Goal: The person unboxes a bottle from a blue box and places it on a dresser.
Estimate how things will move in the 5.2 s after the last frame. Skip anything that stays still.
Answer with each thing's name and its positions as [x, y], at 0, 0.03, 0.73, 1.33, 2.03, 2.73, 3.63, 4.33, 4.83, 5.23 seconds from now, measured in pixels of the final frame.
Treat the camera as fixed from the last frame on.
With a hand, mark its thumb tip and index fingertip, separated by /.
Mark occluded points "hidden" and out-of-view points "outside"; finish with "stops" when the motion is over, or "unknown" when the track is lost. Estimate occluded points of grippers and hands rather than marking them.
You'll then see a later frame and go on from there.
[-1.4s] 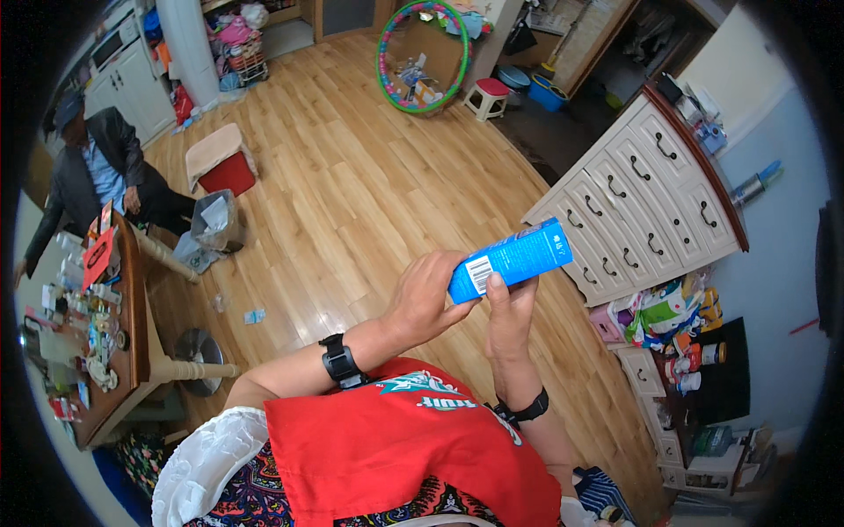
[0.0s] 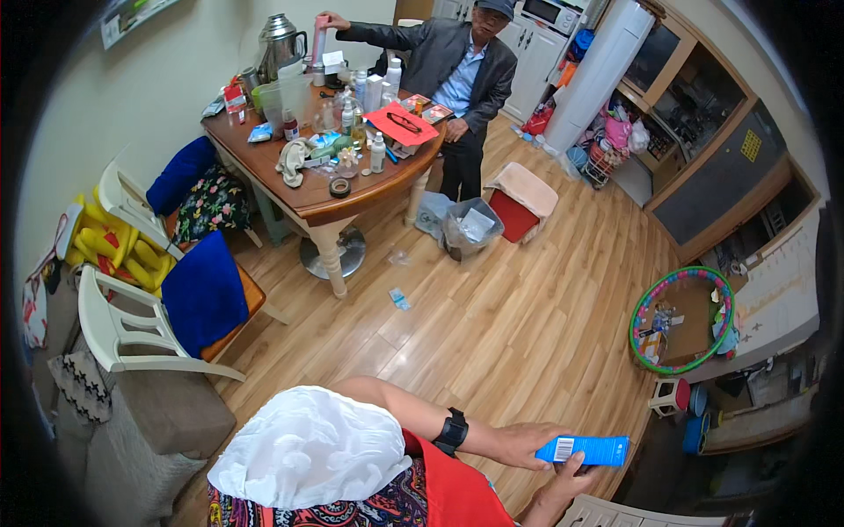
blue box: [583, 451] [584, 449] [597, 440] [596, 343] [567, 236] [552, 224] [495, 154] [470, 92] [478, 61] [478, 61]
tall pink bottle: [319, 43] [319, 43] [319, 43] [319, 43] [319, 43] [319, 43] [319, 43] [319, 43] [521, 42] [573, 82]
left hand: [546, 469]/[571, 435] [547, 468]/[571, 433] [562, 443]/[581, 415] [573, 315]/[584, 322] [549, 230]/[559, 246] [538, 228]/[545, 241] [480, 160]/[491, 164] [461, 96]/[474, 103] [519, 107]/[511, 85] [536, 114]/[536, 98]
right hand: [581, 454]/[598, 448] [581, 452]/[597, 447] [567, 480]/[597, 473] outside outside/[499, 526] [490, 504]/[497, 497] [467, 450]/[472, 448] [473, 401]/[478, 402] [470, 400]/[477, 401] [461, 399]/[467, 403]

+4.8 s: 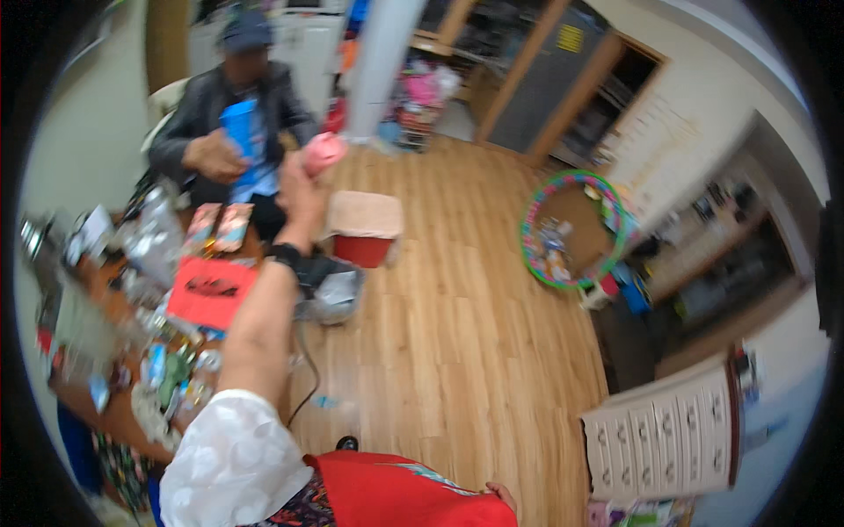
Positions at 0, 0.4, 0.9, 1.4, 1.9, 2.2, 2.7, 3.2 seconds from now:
tall pink bottle: [316, 157] [698, 324] [543, 468] outside outside outside [637, 523] [680, 492]
left hand: [323, 174]/[299, 150] [359, 193]/[349, 168] [556, 506]/[570, 480] [585, 524]/[595, 510] [445, 417]/[442, 424] [522, 430]/[517, 432] [554, 437]/[550, 437] [553, 452]/[551, 453]
right hand: [482, 489]/[485, 482] [477, 495]/[480, 488] [526, 495]/[561, 474] outside outside [663, 521]/[658, 516] [665, 509]/[668, 509] [704, 481]/[709, 478]

